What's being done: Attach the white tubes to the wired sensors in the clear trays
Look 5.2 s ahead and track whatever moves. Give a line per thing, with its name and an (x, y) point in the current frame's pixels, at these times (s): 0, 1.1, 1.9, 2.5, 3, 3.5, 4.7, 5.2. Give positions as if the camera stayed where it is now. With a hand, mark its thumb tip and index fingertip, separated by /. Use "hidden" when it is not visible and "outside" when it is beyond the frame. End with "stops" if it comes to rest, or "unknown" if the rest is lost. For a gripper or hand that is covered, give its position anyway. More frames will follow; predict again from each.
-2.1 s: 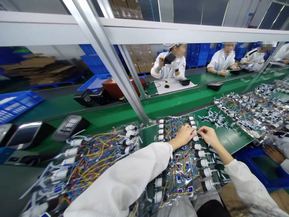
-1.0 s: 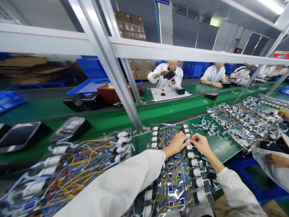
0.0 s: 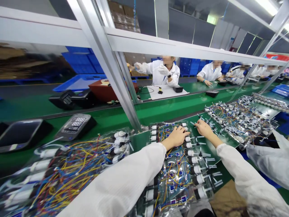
white tube with black connector: (194, 124) (193, 127) (192, 131) (193, 132) (192, 132) (191, 133) (197, 138) hidden
white tube with black connector: hidden hidden hidden hidden hidden hidden (194, 120) (190, 125)
left hand: (184, 137)/(190, 134) (187, 135)/(188, 132) (187, 134)/(187, 132) (186, 135)/(187, 132) (187, 135)/(187, 132) (187, 136)/(187, 132) (187, 132)/(187, 130) (185, 130)/(186, 128)
right hand: (198, 127)/(195, 126) (190, 126)/(192, 127) (188, 131)/(191, 132) (187, 132)/(190, 133) (188, 132)/(190, 133) (187, 133)/(189, 134) (192, 121)/(193, 122) (187, 125)/(190, 126)

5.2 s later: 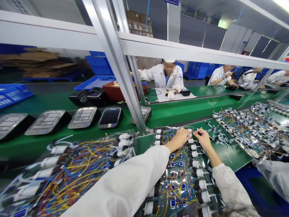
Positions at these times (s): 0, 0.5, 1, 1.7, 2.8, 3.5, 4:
white tube with black connector: hidden hidden hidden hidden (200, 132) (197, 127) (192, 130)
right hand: (193, 132)/(196, 133) (192, 134)/(194, 135) (191, 134)/(192, 136) (191, 134)/(192, 134) (202, 134)/(199, 132) (197, 123)/(196, 122) (191, 129)/(190, 129)

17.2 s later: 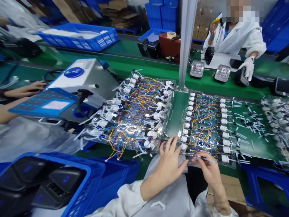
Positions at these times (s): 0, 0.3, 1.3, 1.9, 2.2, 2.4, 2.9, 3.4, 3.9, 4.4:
left hand: (185, 159)/(183, 148) (187, 157)/(191, 148) (180, 153)/(190, 152) (194, 154)/(197, 150) (192, 153)/(196, 149) (191, 153)/(196, 149) (191, 153)/(195, 150) (189, 152)/(193, 151) (190, 153)/(194, 149) (191, 153)/(194, 147)
right hand: (198, 158)/(196, 157) (197, 159)/(197, 159) (196, 153)/(195, 154) (200, 153)/(200, 154) (198, 152)/(197, 153) (197, 153)/(196, 153) (198, 151)/(198, 151) (198, 150)/(196, 149) (195, 151)/(195, 152) (195, 151)/(195, 153)

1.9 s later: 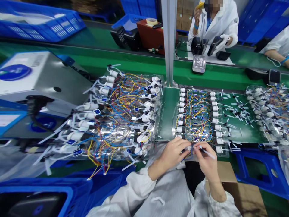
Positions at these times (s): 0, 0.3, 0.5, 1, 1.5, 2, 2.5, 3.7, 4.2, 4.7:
white tube with black connector: (204, 151) (201, 151) (199, 152) (202, 150) (200, 149) (199, 150) (198, 150) (196, 153) hidden hidden
left hand: (190, 151)/(192, 146) (188, 150)/(192, 145) (187, 150)/(191, 146) (187, 150)/(190, 147) (185, 150)/(189, 147) (186, 151)/(189, 146) (187, 150)/(189, 144) (186, 152)/(190, 143) (194, 178)/(201, 171) (186, 151)/(181, 138)
right hand: (196, 148)/(196, 150) (194, 149)/(193, 150) (193, 149)/(192, 150) (194, 147)/(194, 147) (194, 146)/(191, 146) (191, 148)/(191, 149) (191, 147)/(191, 150) (193, 150)/(190, 151) (206, 147)/(206, 142) (244, 127)/(243, 128)

